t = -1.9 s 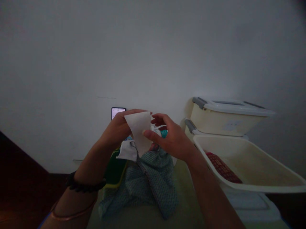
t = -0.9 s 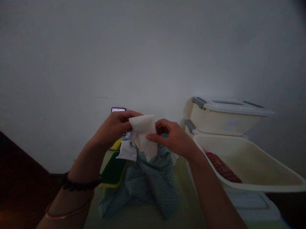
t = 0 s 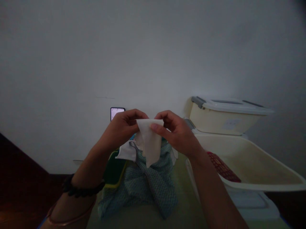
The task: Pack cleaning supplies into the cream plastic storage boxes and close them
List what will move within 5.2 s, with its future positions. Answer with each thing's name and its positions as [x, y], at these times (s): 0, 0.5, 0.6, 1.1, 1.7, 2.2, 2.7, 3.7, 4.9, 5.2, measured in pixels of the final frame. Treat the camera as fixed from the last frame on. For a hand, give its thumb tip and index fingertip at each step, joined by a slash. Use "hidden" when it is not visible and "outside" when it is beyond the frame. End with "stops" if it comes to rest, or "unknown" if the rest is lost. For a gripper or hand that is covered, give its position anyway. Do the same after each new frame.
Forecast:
white latex glove: [151, 139] [155, 137] [155, 136] [157, 135] [156, 134] [152, 130] [148, 127] [138, 119] [157, 152] [153, 153]
left hand: [149, 128]/[148, 123] [151, 128]/[151, 126] [152, 130]/[152, 126] [154, 135]/[151, 124] [156, 129]/[155, 121] [153, 130]/[154, 120] [149, 123]/[151, 117] [143, 112]/[143, 114] [153, 122]/[150, 115] [149, 115]/[144, 112]
right hand: [152, 127]/[155, 124] [157, 121]/[160, 121] [157, 120]/[160, 121] [157, 118]/[161, 118] [158, 119]/[163, 117] [154, 126]/[158, 122] [154, 126]/[153, 122] [156, 132]/[144, 121] [160, 115]/[159, 117] [155, 119]/[158, 119]

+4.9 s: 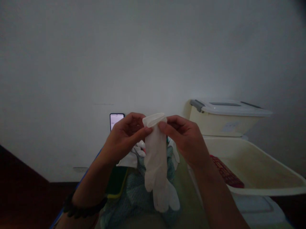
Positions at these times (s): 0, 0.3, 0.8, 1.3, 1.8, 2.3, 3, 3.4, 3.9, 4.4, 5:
white latex glove: [157, 162] [153, 164] [156, 167] [166, 160] [161, 152] [162, 154] [158, 145] [157, 145] [154, 144] [156, 145] [152, 150]
left hand: [152, 131]/[148, 124] [148, 124]/[143, 121] [151, 126]/[149, 120] [165, 152]/[166, 143] [163, 145]/[157, 143] [169, 154]/[166, 138] [163, 140]/[162, 140] [149, 117]/[146, 116] [155, 120]/[149, 119] [154, 119]/[152, 117] [154, 119]/[150, 109]
right hand: [159, 124]/[158, 125] [154, 128]/[157, 128] [156, 130]/[158, 125] [166, 120]/[172, 119] [175, 113]/[182, 112] [172, 116]/[181, 110] [163, 110]/[166, 105] [158, 117]/[160, 109] [162, 115]/[164, 105] [164, 117]/[163, 113] [158, 127]/[159, 121]

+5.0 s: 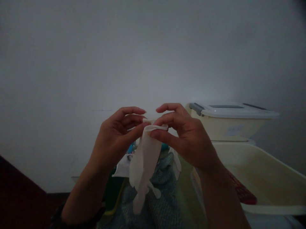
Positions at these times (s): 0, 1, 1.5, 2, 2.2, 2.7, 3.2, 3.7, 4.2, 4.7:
white latex glove: [145, 162] [149, 158] [152, 157] [166, 146] [168, 147] [166, 147] [166, 146] [160, 153] [152, 139] [141, 135]
left hand: [148, 125]/[144, 115] [149, 124]/[146, 119] [154, 129]/[147, 124] unknown
right hand: [151, 135]/[153, 128] [152, 125]/[165, 110] [158, 120]/[164, 118] [177, 107]/[183, 109] [184, 105]/[188, 108] [189, 104]/[191, 105] [179, 107]/[184, 108] [165, 117]/[172, 115] [156, 131]/[162, 126] [149, 154]/[146, 152]

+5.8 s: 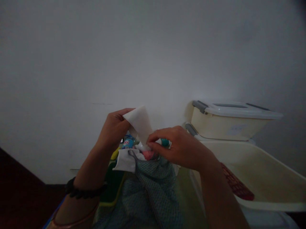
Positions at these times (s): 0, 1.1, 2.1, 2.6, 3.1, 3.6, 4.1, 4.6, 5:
white latex glove: [142, 127] [147, 139] [149, 137] [149, 133] [151, 127] [146, 130] [150, 132] [149, 125] [153, 122]
left hand: [140, 120]/[144, 115] [151, 125]/[148, 120] [151, 122]/[152, 124] [151, 127]/[151, 118] [150, 129]/[151, 123] [147, 126]/[145, 119] [145, 125]/[148, 119] [143, 121]/[146, 111] [145, 112]/[147, 108]
right hand: [151, 145]/[147, 145] [154, 125]/[162, 122] [150, 127]/[154, 125] [151, 127]/[153, 124] [154, 123]/[155, 122] [152, 127]/[153, 122] [158, 122]/[155, 117] [151, 122]/[147, 120] [154, 119]/[151, 115]

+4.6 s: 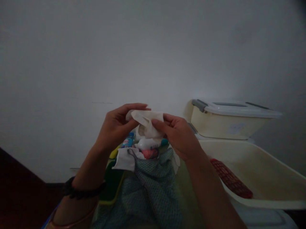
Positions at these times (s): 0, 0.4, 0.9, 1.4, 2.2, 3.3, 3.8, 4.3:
white latex glove: [149, 123] [152, 121] [153, 121] [152, 125] [239, 144] [226, 179] [219, 170] [219, 177]
open cream plastic storage box: [252, 174] [252, 174] [252, 174] [252, 174] [252, 174] [227, 184] [226, 184] [227, 188]
left hand: [143, 120]/[146, 110] [144, 110]/[147, 107] [141, 112]/[143, 110] [146, 121]/[143, 117] [213, 153]/[198, 149] [175, 165]/[165, 153] [175, 164]/[166, 153] [177, 165]/[167, 154]
right hand: [151, 121]/[147, 118] [154, 118]/[151, 114] [156, 115]/[154, 112] [151, 119]/[152, 118] [241, 139]/[236, 138] [222, 174]/[215, 168] [219, 167]/[208, 161] [219, 191]/[201, 174]

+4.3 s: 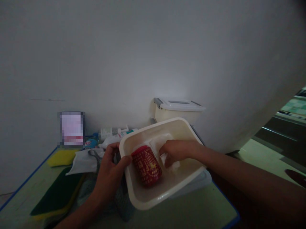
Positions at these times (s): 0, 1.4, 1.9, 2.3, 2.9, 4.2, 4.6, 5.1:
white latex glove: [169, 158] [166, 161] [167, 162] [166, 162] [167, 164] [171, 162] [169, 164] [167, 166]
open cream plastic storage box: [161, 163] [160, 164] [160, 166] [162, 167] stops
right hand: [167, 169]/[158, 160] [161, 161]/[163, 160] [171, 167]/[166, 166] [174, 166]/[169, 165] [172, 166]/[167, 164] [171, 157]/[161, 154] [172, 160]/[164, 157] [168, 164]/[160, 158]

